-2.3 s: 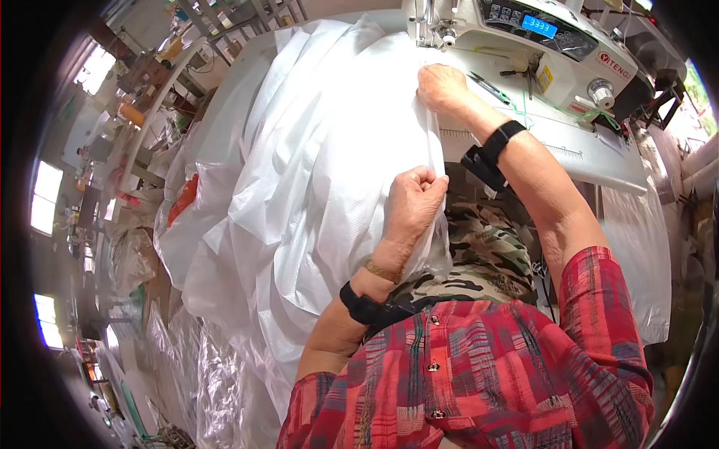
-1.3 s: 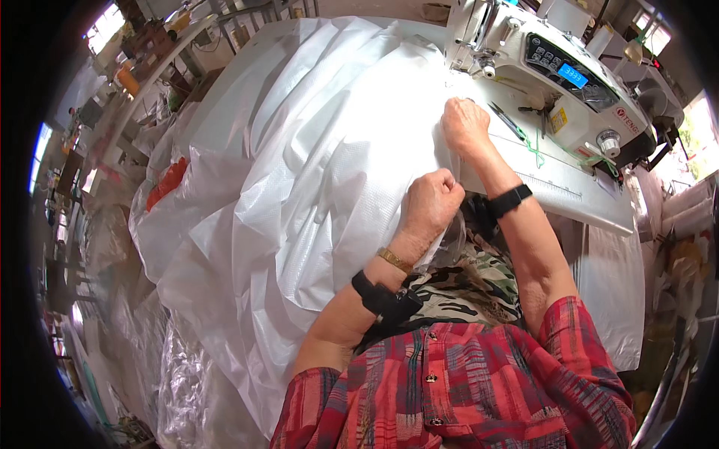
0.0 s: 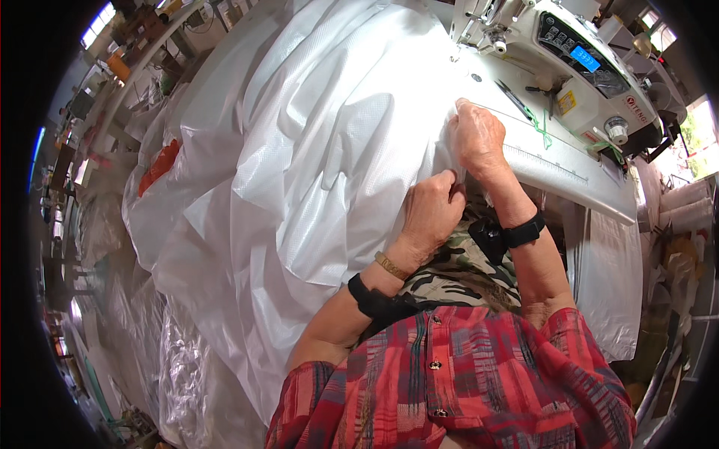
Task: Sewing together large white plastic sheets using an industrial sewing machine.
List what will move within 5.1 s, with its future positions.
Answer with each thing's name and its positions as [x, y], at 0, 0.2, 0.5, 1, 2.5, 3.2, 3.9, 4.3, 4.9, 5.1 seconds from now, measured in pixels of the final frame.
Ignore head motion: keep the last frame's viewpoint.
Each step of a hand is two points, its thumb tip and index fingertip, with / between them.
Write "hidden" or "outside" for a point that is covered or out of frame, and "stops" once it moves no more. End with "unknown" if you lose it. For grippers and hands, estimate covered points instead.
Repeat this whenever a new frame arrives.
large white woven plastic sheet with clear liner: [315, 168] [316, 161] [311, 163] [314, 157] [322, 133] [322, 129] [320, 139] [330, 165] [358, 174] [359, 166]
left hand: [458, 187]/[448, 192] [451, 186]/[445, 182] [444, 157]/[441, 153] [457, 172]/[454, 167] [436, 152]/[428, 149] [447, 133]/[441, 130] [457, 138]/[446, 134] [247, 49]/[247, 37] [283, 67]/[268, 60] [282, 74]/[268, 70]
right hand: [459, 120]/[463, 119] [455, 116]/[457, 116] [449, 100]/[447, 98] [451, 105]/[457, 108] [448, 112]/[447, 99] [451, 99]/[450, 92] [455, 99]/[453, 91] [467, 98]/[465, 87] [485, 102]/[480, 88] [483, 103]/[477, 88]

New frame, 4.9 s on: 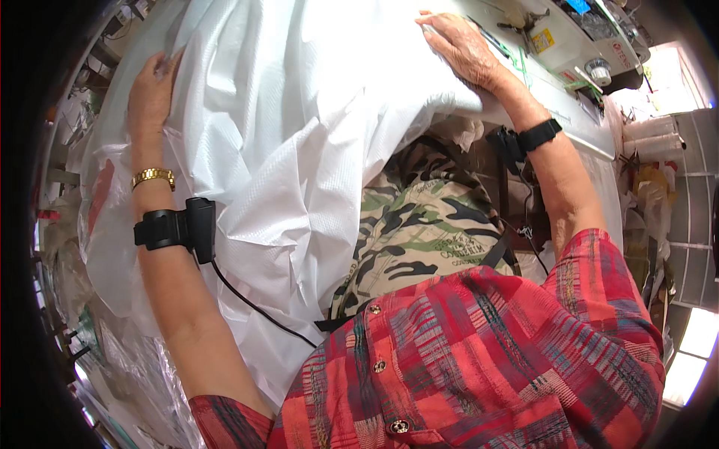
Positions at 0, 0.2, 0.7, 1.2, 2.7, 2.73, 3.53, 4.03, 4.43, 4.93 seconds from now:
large white woven plastic sheet with clear liner: [281, 152] [281, 141] [259, 122] [227, 188] [143, 209] [141, 193] [155, 209] [202, 193] [228, 164] [232, 171]
left hand: [177, 54]/[163, 51] [179, 61]/[166, 61] [158, 96]/[155, 100] [136, 333]/[135, 334] [200, 305]/[170, 301] [193, 303]/[163, 299] unknown
right hand: [426, 37]/[418, 22] [423, 39]/[414, 23] [385, 42]/[381, 37] [424, 24]/[416, 7] [268, 173]/[263, 172] [265, 171]/[258, 172] [299, 202]/[281, 201] [359, 227]/[354, 243] [400, 179]/[396, 194] [395, 164]/[396, 168]

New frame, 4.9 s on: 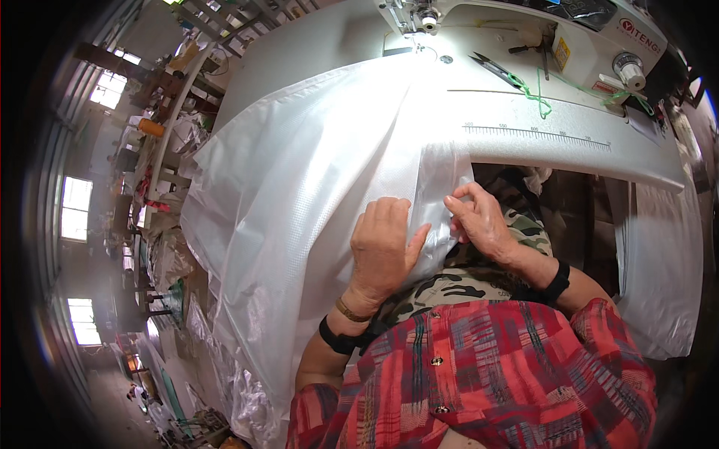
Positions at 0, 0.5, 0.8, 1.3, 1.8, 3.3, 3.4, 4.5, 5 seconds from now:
left hand: [418, 223]/[407, 204] [375, 234]/[372, 230] [387, 235]/[384, 225] [347, 207]/[345, 201] [418, 228]/[408, 234] [383, 235]/[382, 236] [388, 239]/[390, 239] [435, 239]/[420, 244] [398, 240]/[389, 245]
right hand: [446, 198]/[452, 201] [433, 212]/[425, 218] [437, 195]/[427, 197] [442, 238]/[442, 248] [434, 238]/[435, 250] [365, 245]/[358, 223] [350, 274]/[337, 258] [430, 266]/[438, 260] [411, 202]/[408, 196]

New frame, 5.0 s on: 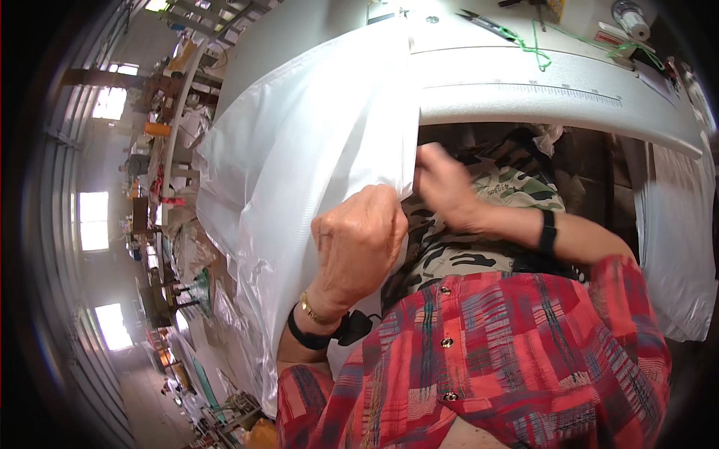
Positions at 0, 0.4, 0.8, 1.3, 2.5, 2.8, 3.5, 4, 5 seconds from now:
large white woven plastic sheet with clear liner: [303, 163] [300, 167] [299, 150] [316, 152] [288, 155] [280, 158] [293, 167] [304, 167] [301, 159]
left hand: [393, 209]/[383, 214] [389, 223]/[388, 224] [404, 212]/[394, 210] [320, 69]/[316, 58] [405, 48]/[398, 50] [397, 56]/[404, 57] [407, 49]/[415, 41] [410, 56]/[399, 36] [406, 50]/[403, 41]
right hand: [412, 169]/[409, 164] [394, 244]/[394, 238] [422, 110]/[419, 104] [419, 115]/[413, 108] [417, 125]/[414, 117] [407, 83]/[390, 58] [409, 26]/[412, 23] [410, 28]/[413, 24] [421, 38]/[415, 32]

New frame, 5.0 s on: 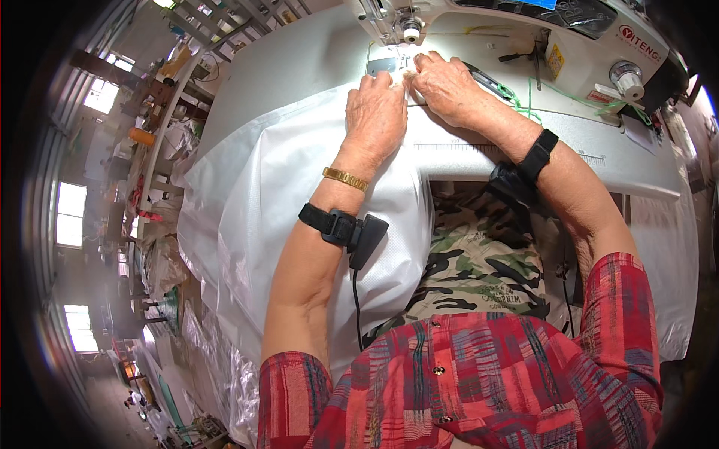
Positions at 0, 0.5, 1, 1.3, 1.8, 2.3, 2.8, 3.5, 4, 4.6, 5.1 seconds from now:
large white woven plastic sheet with clear liner: [286, 202] [288, 205] [278, 227] [303, 223] [302, 237] [303, 243] [302, 251] [295, 248] [283, 244] [290, 250] [305, 248]
left hand: [401, 100]/[399, 89] [396, 98]/[396, 88] [388, 94]/[388, 84] [406, 238]/[402, 218] [327, 323]/[311, 316] [241, 303]/[226, 301] [298, 305]/[295, 296] [374, 258]/[364, 253] [342, 261]/[334, 259] [280, 237]/[286, 244] [393, 281]/[397, 276]
right hand: [417, 89]/[411, 81] [417, 87]/[417, 81] [428, 156]/[412, 132] [442, 217]/[431, 205] [410, 231]/[395, 234] [419, 275]/[415, 279] [469, 232]/[474, 222] [410, 271]/[423, 253] [412, 252]/[414, 255] [415, 274]/[422, 273] [399, 303]/[407, 294]

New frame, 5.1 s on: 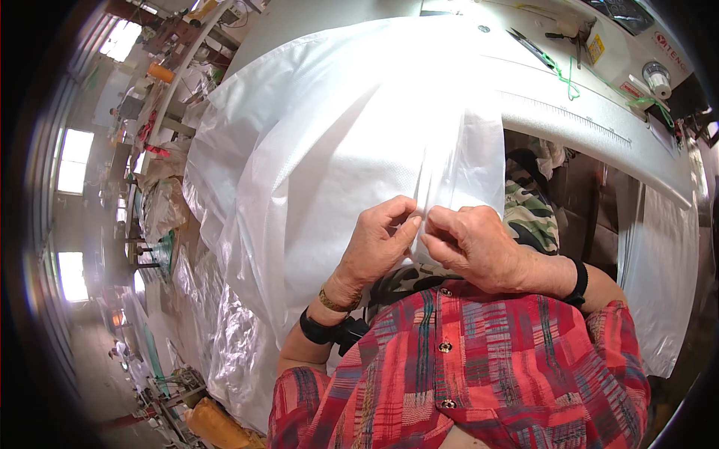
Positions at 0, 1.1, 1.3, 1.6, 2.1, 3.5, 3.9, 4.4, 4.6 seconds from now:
large white woven plastic sheet with clear liner: [331, 168] [320, 157] [317, 162] [312, 177] [315, 173] [321, 163] [323, 163] [329, 169] [334, 168]
left hand: [419, 220]/[423, 216] [411, 198]/[413, 198] [425, 202]/[426, 205] [445, 205]/[442, 206] [445, 210]/[441, 214] [448, 224]/[439, 228] [469, 222]/[453, 224] [490, 221]/[477, 218] [497, 223]/[483, 219]
right hand: [426, 240]/[434, 234] [444, 198]/[439, 180] [509, 169]/[525, 149] [480, 211]/[486, 211] [449, 261]/[444, 246] [462, 37]/[479, 40] [464, 31]/[478, 27] [466, 33]/[480, 33] [472, 33]/[484, 29]

